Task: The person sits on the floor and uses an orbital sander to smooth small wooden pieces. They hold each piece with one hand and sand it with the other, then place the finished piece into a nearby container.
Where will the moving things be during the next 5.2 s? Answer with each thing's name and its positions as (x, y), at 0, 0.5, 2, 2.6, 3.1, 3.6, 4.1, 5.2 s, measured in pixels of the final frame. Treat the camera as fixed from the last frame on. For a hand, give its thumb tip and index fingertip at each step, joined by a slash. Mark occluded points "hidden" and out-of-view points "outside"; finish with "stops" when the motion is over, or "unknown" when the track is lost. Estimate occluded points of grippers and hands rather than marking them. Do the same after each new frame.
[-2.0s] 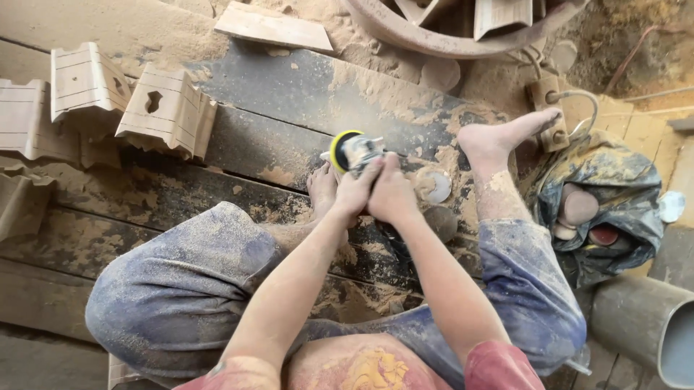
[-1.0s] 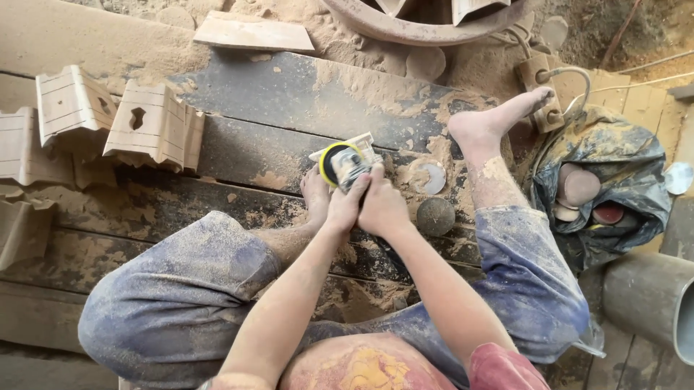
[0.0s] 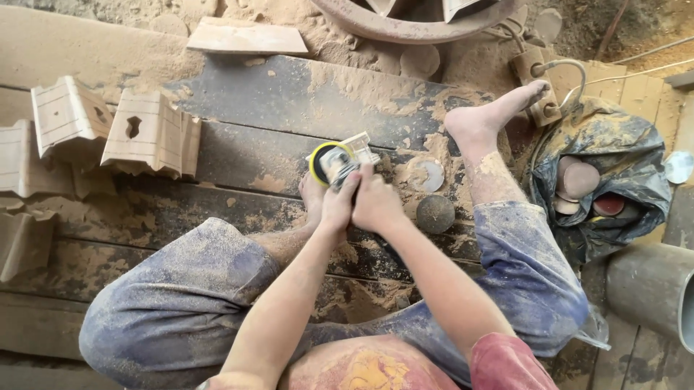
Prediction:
power sander with yellow-rimmed disc: (340, 172) (336, 157) (364, 176) (388, 153) (430, 185) (350, 175) (379, 163) (347, 157)
carved wooden piece with keyhole slot: (357, 152) (357, 152) (357, 152) (357, 152) (361, 181) (344, 194) stops
left hand: (375, 167)/(368, 181) (368, 149)/(360, 165) (393, 179)/(385, 190) (374, 167)/(352, 170) (348, 182)/(352, 150) (348, 183)/(327, 173) (408, 162)/(386, 178) (381, 163)/(364, 177)
right hand: (365, 198)/(370, 167) (363, 185)/(368, 153) (382, 209)/(388, 180) (380, 181)/(408, 151) (408, 208)/(451, 185) (346, 198)/(367, 166) (381, 186)/(400, 164) (357, 178)/(368, 163)

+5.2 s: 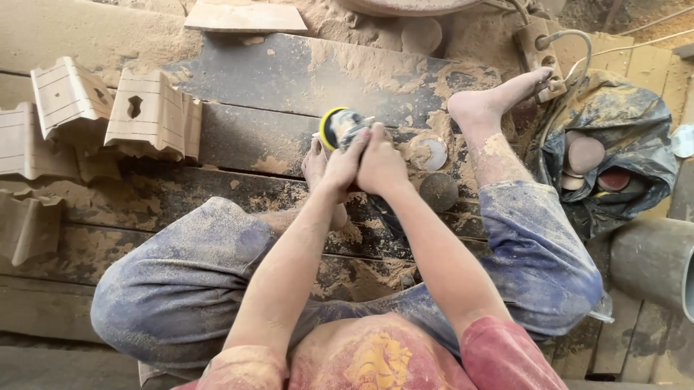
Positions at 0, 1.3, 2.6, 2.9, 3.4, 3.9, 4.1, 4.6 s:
power sander with yellow-rimmed disc: (351, 133) (385, 149) (352, 143) (378, 128) (412, 139) (429, 167) (411, 158) (356, 133)
carved wooden piece with keyhole slot: (354, 149) (354, 149) (354, 149) (354, 149) (354, 149) (359, 146) (354, 149) (368, 129)
left hand: (386, 137)/(369, 154) (413, 155)/(399, 166) (375, 132)/(351, 151) (407, 130)/(391, 143) (386, 156)/(366, 146) (344, 150)/(345, 131) (337, 147)/(335, 133) (390, 126)/(369, 150)
right hand: (362, 153)/(373, 138) (389, 175)/(404, 159) (365, 159)/(371, 140) (392, 155)/(408, 127) (401, 162)/(436, 133) (407, 185)/(447, 162) (392, 180)/(428, 155) (367, 160)/(379, 136)

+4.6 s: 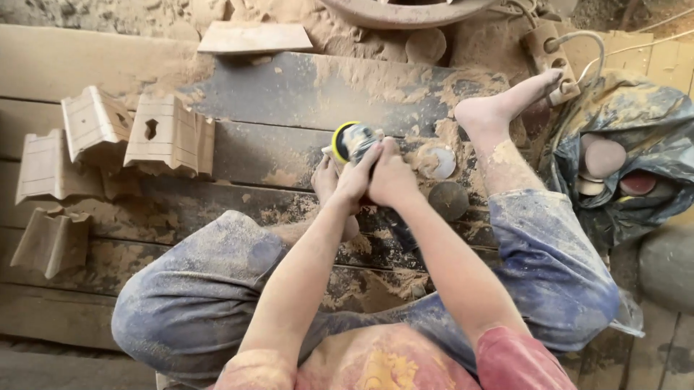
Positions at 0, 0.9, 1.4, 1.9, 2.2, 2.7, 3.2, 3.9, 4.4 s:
power sander with yellow-rimmed disc: (362, 147) (356, 156) (357, 159) (359, 162) (394, 161) (383, 167) (392, 161) (354, 159) (354, 144)
left hand: (394, 141)/(376, 163) (386, 153)/(371, 164) (384, 158)/(374, 167) (389, 162)/(380, 171) (423, 166)/(411, 174) (413, 174)/(405, 182) (419, 169)/(409, 177) (380, 166)/(367, 168) (397, 149)/(379, 161)
right hand: (374, 174)/(385, 150) (372, 174)/(381, 159) (373, 178)/(383, 160) (375, 180)/(388, 162) (401, 182)/(414, 171) (391, 190)/(404, 176) (400, 190)/(415, 170) (373, 175)/(382, 155) (374, 170)/(382, 144)

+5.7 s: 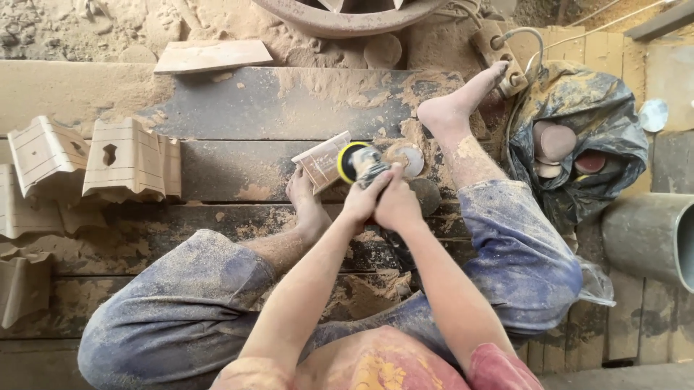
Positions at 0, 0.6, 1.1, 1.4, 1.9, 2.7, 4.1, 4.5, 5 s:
power sander with yellow-rimmed disc: (370, 170) (384, 145) (406, 170) (382, 165) (330, 161) (354, 156) (356, 159) (349, 169) (350, 165)
left hand: (396, 169)/(385, 178) (346, 174)/(330, 168) (328, 174)/(329, 150) (311, 165)/(300, 159) (347, 151)/(332, 168) (369, 154)/(362, 171) (380, 159)/(369, 167) (379, 167)/(371, 177) (376, 168)/(372, 177)
right hand: (380, 192)/(392, 168) (373, 174)/(403, 143) (387, 187)/(424, 162) (362, 191)/(397, 162) (350, 187)/(360, 161) (367, 179)/(380, 157) (369, 180)/(380, 155) (361, 189)/(373, 176) (369, 191)/(380, 168)

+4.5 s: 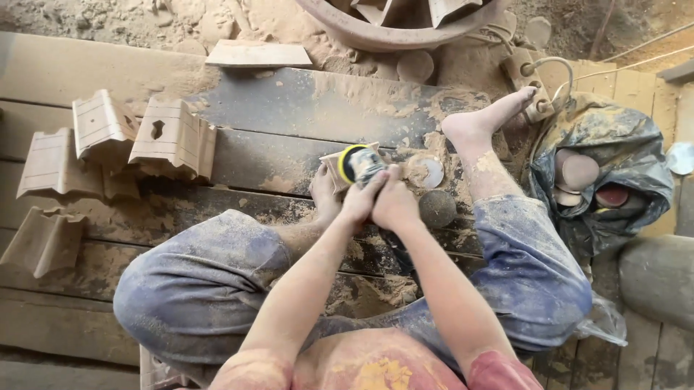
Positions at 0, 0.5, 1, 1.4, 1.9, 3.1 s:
power sander with yellow-rimmed disc: (369, 171) (371, 168) (372, 167) (348, 161) (343, 153) (446, 186)
carved wooden piece with keyhole slot: (337, 169) (337, 169) (337, 169) (337, 169) (337, 169) (355, 177)
left hand: (398, 171)/(389, 182) (395, 172)/(389, 182) (398, 167)/(389, 178) (384, 161)/(378, 172) (371, 154)/(362, 162) (354, 191)/(358, 157)
right hand: (379, 191)/(391, 181) (386, 194)/(399, 174) (384, 190)/(394, 178) (364, 177)/(372, 163) (359, 173)/(366, 157) (426, 199)/(465, 184)

